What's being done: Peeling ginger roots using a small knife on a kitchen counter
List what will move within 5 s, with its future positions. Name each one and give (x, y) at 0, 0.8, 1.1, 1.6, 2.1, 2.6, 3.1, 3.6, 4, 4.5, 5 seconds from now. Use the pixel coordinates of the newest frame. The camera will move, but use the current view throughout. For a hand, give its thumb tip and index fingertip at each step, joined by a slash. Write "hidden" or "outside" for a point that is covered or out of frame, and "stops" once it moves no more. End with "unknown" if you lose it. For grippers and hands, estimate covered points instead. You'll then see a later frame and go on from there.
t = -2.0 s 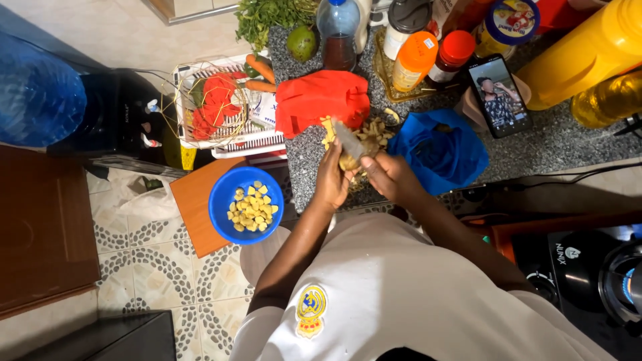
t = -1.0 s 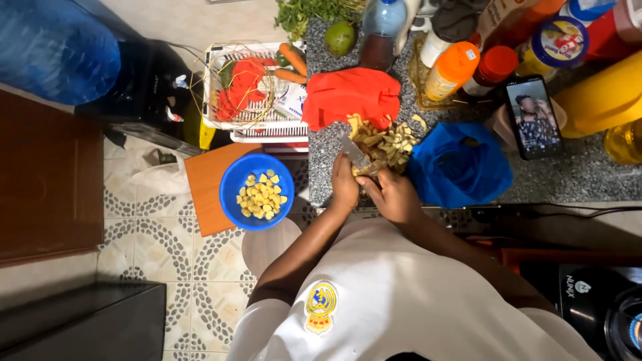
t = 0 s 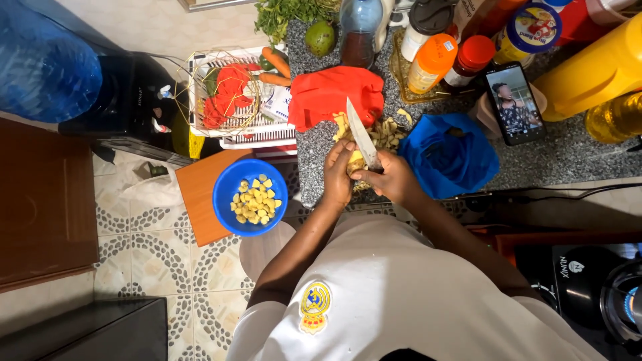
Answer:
kitchen knife with white handle: (366, 147) (343, 158) (353, 154) (352, 154) (338, 164) (365, 149) (353, 160) (355, 156) (349, 159) stops
yellow-fleshed ginger root: (356, 161) (353, 164) (349, 169) (348, 167) (348, 157) (356, 167) (351, 177) (348, 170) (347, 172) (346, 165) (346, 163)
left hand: (349, 142)/(355, 144) (327, 155)/(338, 149) (331, 144)/(354, 143) (335, 146)/(348, 138) (327, 149)/(342, 145) (332, 145)/(356, 151) (330, 152)/(346, 153) (328, 151)/(345, 151) (329, 150)/(343, 146) (322, 144)/(344, 134) (323, 146)/(339, 133)
right hand: (352, 173)/(363, 166) (345, 175)/(367, 179) (361, 172)/(373, 185) (346, 177)/(374, 180) (347, 179)/(366, 187) (352, 177)/(368, 175) (350, 177)/(364, 181) (351, 187)/(367, 178) (345, 179)/(360, 178) (344, 175)/(361, 169) (343, 177)/(357, 163)

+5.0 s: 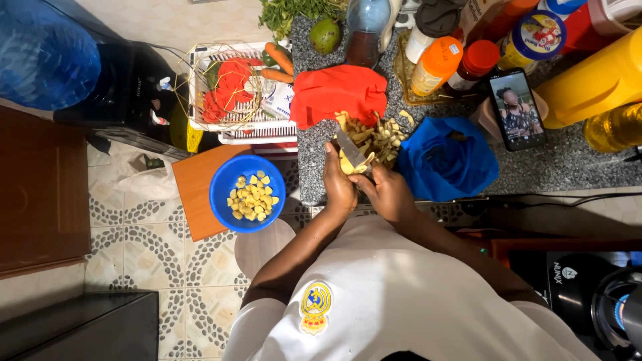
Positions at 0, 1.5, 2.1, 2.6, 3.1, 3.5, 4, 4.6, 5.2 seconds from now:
kitchen knife with white handle: (354, 154) (359, 155) (362, 144) (352, 160) (339, 167) (368, 143) (363, 153) (363, 151) (345, 161)
left hand: (328, 145)/(343, 133) (354, 152)/(361, 162) (347, 144)/(361, 151) (349, 150)/(360, 150) (333, 152)/(347, 151) (334, 143)/(360, 148) (339, 143)/(355, 152) (338, 147)/(355, 157) (325, 150)/(340, 147)
right hand: (346, 177)/(361, 164) (361, 172)/(383, 183) (366, 160)/(375, 181) (352, 173)/(373, 184) (349, 184)/(364, 190) (372, 152)/(378, 183) (352, 173)/(355, 175) (352, 176)/(361, 181) (345, 180)/(358, 176)

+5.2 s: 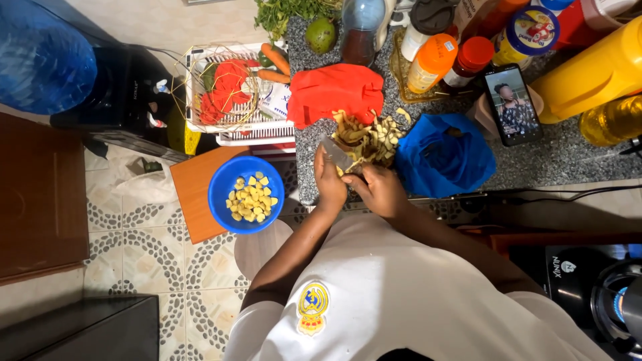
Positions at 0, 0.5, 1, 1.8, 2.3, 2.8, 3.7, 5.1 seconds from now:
kitchen knife with white handle: (341, 158) (344, 155) (363, 137) (342, 154) (348, 145) (339, 158) (365, 144) (353, 146)
yellow-fleshed ginger root: (345, 168) (347, 168) (344, 158) (345, 161) (346, 159) (346, 155) (357, 159) (350, 161)
left hand: (321, 148)/(336, 144) (321, 143)/(340, 142) (327, 138)/(353, 143) (332, 146)/(341, 146) (333, 133)/(349, 137) (326, 140)/(347, 145) (346, 131)/(364, 158) (333, 143)/(346, 140)
right hand: (342, 177)/(355, 174) (359, 159)/(363, 196) (369, 161)/(367, 161) (343, 170)/(356, 171) (341, 166)/(348, 152) (344, 172)/(360, 181) (352, 167)/(363, 159) (346, 170)/(355, 171)

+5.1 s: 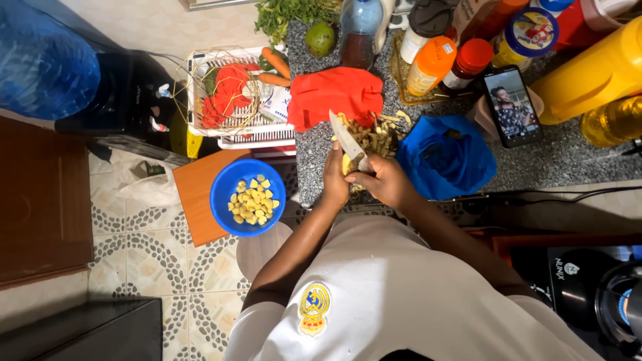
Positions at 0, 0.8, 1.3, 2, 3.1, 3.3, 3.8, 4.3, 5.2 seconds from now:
kitchen knife with white handle: (352, 148) (356, 141) (353, 146) (331, 165) (343, 156) (333, 163) (353, 143) (347, 155) (325, 142)
yellow-fleshed ginger root: (349, 163) (343, 159) (344, 163) (340, 156) (345, 168) (341, 158) (335, 158) (337, 156) (341, 155)
left hand: (332, 145)/(346, 142) (331, 139)/(350, 144) (337, 137)/(348, 137) (322, 141)/(342, 144) (326, 148)/(339, 140) (314, 149)/(337, 148) (312, 142)/(337, 143) (312, 134)/(346, 137) (332, 136)/(342, 139)
right hand: (345, 173)/(354, 173) (377, 139)/(371, 183) (347, 170)/(357, 175) (341, 177)/(353, 181) (342, 166)/(362, 177) (338, 172)/(357, 183) (361, 155)/(358, 169) (356, 177)/(360, 159) (347, 174)/(353, 163)

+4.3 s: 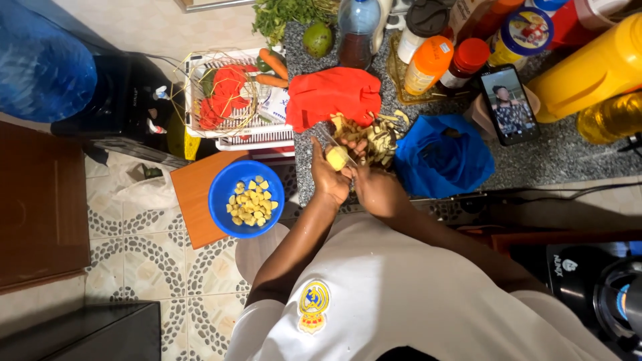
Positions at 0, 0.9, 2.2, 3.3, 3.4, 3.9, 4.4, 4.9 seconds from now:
kitchen knife with white handle: (347, 156) (326, 144) (387, 138) (324, 164) (320, 160) (289, 182) (360, 139) (387, 129)
yellow-fleshed ginger root: (337, 157) (342, 156) (369, 156) (332, 174) (329, 172) (301, 175) (339, 161) (363, 152)
left hand: (313, 136)/(347, 139) (332, 137)/(343, 141) (367, 156)/(365, 147) (329, 167)/(330, 167) (321, 165)/(324, 158) (287, 158)/(300, 152) (330, 142)/(342, 132) (353, 137)/(363, 131)
right hand: (356, 178)/(360, 160) (348, 175)/(353, 164) (385, 157)/(382, 155) (327, 182)/(339, 170) (323, 181)/(333, 174) (296, 195)/(317, 196) (378, 144)/(370, 169) (383, 152)/(383, 151)

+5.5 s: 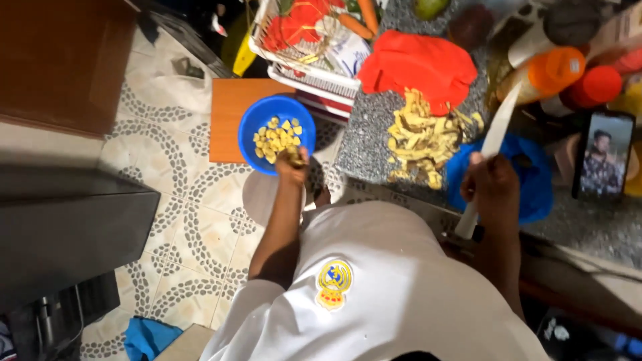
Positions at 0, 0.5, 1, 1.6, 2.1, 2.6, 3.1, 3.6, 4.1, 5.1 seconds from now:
kitchen knife with white handle: (493, 142) (547, 184) (491, 134) (508, 144) (445, 140) (428, 139) (415, 136) (453, 123) (449, 123) (425, 130)
brown-skinned ginger root: hidden hidden hidden (467, 152) (423, 148) (410, 153) (407, 143) (434, 132) (435, 129) (416, 147)
left hand: (287, 148)/(295, 145) (275, 102)/(267, 102) (474, 187)/(479, 172) (467, 131)/(474, 147) (426, 123)/(429, 133) (403, 129)/(409, 131) (391, 125)/(406, 130) (429, 121)/(441, 115) (434, 129)/(437, 110) (411, 116)/(423, 121)
right hand: (479, 154)/(478, 172) (521, 196)/(545, 197) (482, 153)/(501, 135) (480, 161)/(495, 156) (418, 160)/(448, 141) (409, 158)/(419, 163) (406, 151)/(421, 149) (434, 145)/(446, 158) (440, 141)/(445, 155) (418, 152)/(424, 170)

